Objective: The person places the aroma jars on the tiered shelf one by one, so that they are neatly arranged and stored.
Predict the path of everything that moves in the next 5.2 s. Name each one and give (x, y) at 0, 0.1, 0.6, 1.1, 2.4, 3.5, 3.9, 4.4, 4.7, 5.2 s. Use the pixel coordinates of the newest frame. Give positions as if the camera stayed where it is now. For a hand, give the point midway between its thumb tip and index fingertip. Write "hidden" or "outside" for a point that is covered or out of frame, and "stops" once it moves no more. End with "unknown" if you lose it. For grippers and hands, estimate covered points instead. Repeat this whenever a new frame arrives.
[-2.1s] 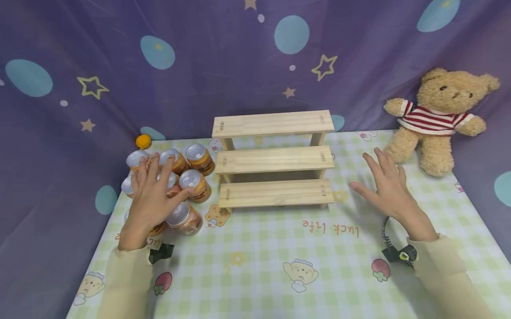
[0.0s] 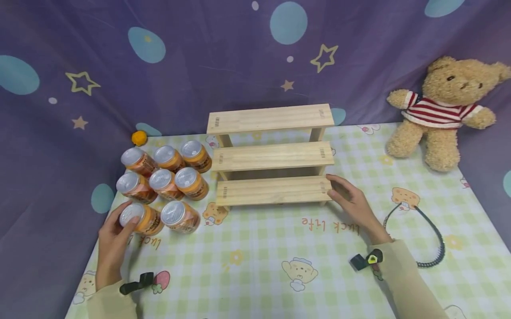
orange aroma jar with silver lid: (141, 219) (142, 219) (141, 219) (139, 219) (129, 185) (186, 153) (203, 142) (233, 130) (248, 120) (272, 108)
left hand: (129, 209) (129, 211) (130, 216) (125, 216) (112, 180) (172, 142) (192, 132) (225, 118) (241, 108) (268, 96)

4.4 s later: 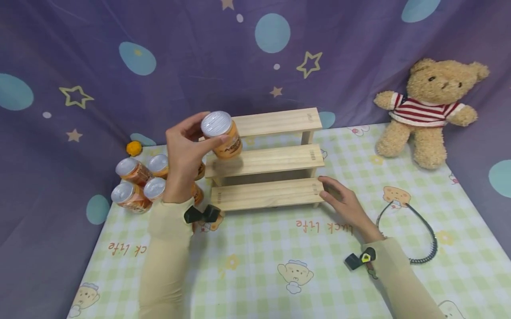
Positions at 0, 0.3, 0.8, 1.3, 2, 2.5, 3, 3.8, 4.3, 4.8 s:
orange aroma jar with silver lid: (222, 136) (236, 125) (259, 113) (277, 107) (288, 104) stops
left hand: (214, 124) (230, 114) (255, 101) (274, 94) (285, 90) (271, 94) (253, 110) (228, 135) (212, 149) (187, 166)

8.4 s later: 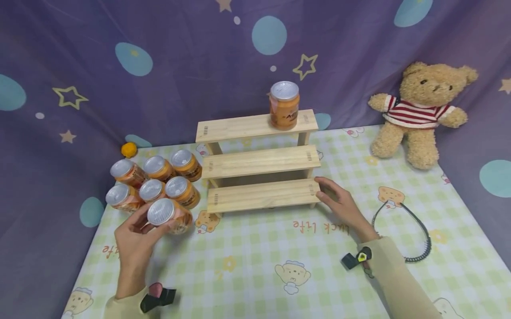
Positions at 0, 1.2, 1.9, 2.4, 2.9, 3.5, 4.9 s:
orange aroma jar with silver lid: (170, 217) (199, 173) (216, 153) (226, 134) (236, 121) (243, 112) (249, 109)
left hand: (158, 211) (188, 165) (207, 145) (220, 125) (230, 110) (239, 100) (231, 98)

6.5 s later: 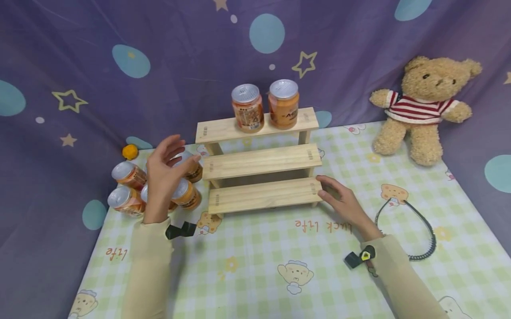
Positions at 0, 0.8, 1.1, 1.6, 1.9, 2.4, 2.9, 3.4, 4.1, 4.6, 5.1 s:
left hand: (184, 145) (156, 165) (146, 170) (130, 174) (121, 176) (107, 180) (109, 187) (117, 195) (120, 196) (117, 197) (110, 195)

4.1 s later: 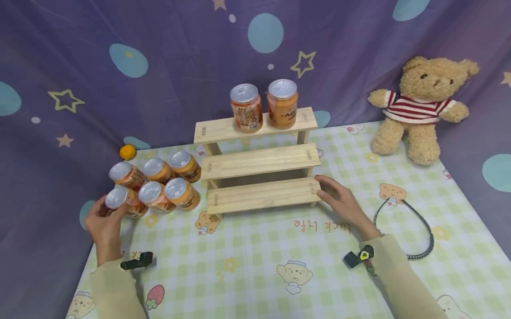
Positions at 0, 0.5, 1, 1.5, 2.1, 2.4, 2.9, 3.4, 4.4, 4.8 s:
orange aroma jar with silver lid: (126, 202) (124, 203) (117, 201) (108, 196) (109, 185) (116, 174) (134, 157) (160, 139) (195, 118) (208, 115)
left hand: (117, 197) (114, 197) (107, 195) (98, 188) (98, 176) (104, 167) (124, 149) (149, 130) (187, 108) (200, 103)

